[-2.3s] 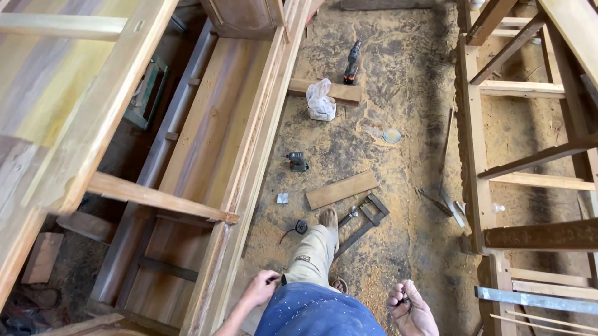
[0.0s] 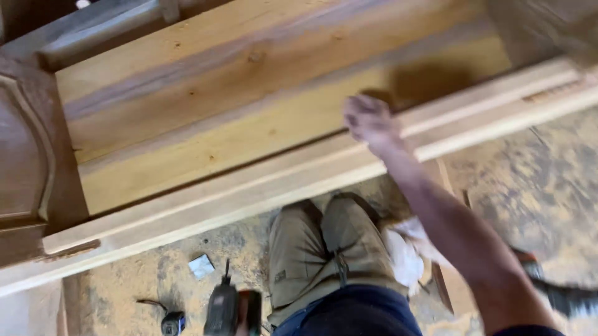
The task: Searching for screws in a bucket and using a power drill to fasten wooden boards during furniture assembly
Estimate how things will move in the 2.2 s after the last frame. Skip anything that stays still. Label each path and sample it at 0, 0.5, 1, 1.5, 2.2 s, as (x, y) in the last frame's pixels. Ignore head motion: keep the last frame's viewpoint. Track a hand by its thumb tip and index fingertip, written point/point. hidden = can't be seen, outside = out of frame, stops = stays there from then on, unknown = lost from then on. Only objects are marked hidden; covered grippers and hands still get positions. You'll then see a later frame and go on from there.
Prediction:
green and gray cordless drill: (230, 312) (184, 252) (144, 198) (231, 107) (248, 151)
black screw: hidden (292, 108) (293, 103) (294, 96) (305, 134)
right hand: (357, 108)/(358, 117) (285, 96)/(285, 85) (298, 106)/(298, 105) (295, 94)/(293, 93) (312, 125)/(307, 126)

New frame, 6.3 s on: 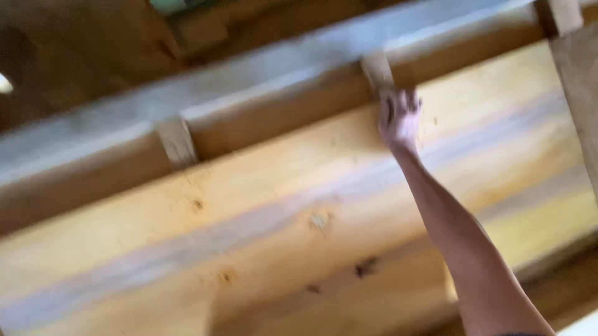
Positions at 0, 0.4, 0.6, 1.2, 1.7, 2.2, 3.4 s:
green and gray cordless drill: hidden hidden hidden outside outside outside (468, 313)
black screw: hidden hidden (494, 187) outside outside (462, 293) (463, 268)

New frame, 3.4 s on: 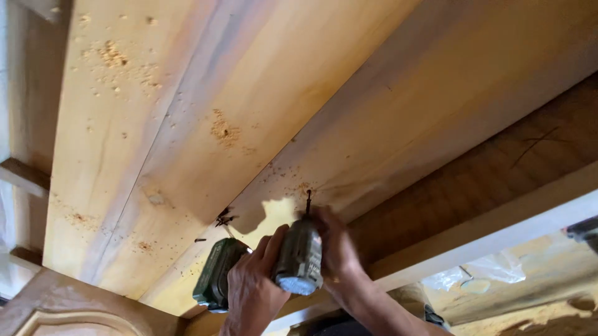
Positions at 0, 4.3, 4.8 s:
right hand: (321, 205)/(306, 213) (186, 225)/(180, 228) (222, 213)/(216, 219)

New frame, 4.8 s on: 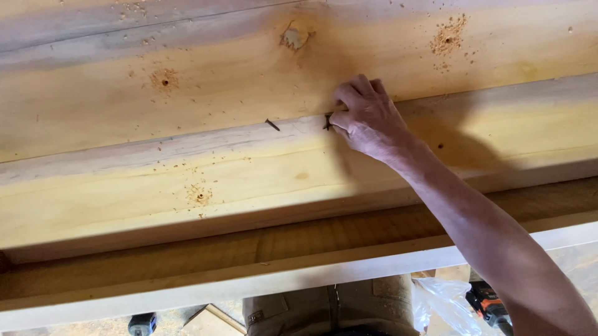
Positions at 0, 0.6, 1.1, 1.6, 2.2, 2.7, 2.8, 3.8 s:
green and gray cordless drill: hidden outside outside outside (156, 278) (154, 263) (155, 262) (151, 243)
black screw: hidden (277, 282) (266, 287) (222, 270) (210, 211) (210, 203) (210, 203) (210, 187)
right hand: (336, 125)/(339, 122) (267, 307)/(264, 295) (255, 308)/(254, 300) (212, 277)/(218, 271) (209, 223)/(200, 218) (208, 218)/(201, 206) (208, 218)/(201, 206) (155, 249)/(159, 211)

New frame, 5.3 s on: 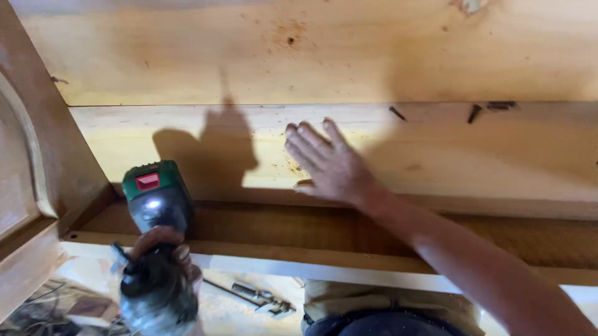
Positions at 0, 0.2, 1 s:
green and gray cordless drill: (157, 266) (162, 258) (170, 233)
left hand: (151, 236)/(171, 237) (167, 227)/(179, 230) (201, 215)/(187, 213)
right hand: (295, 195)/(285, 151) (288, 201)/(265, 200) (310, 210)/(292, 173)

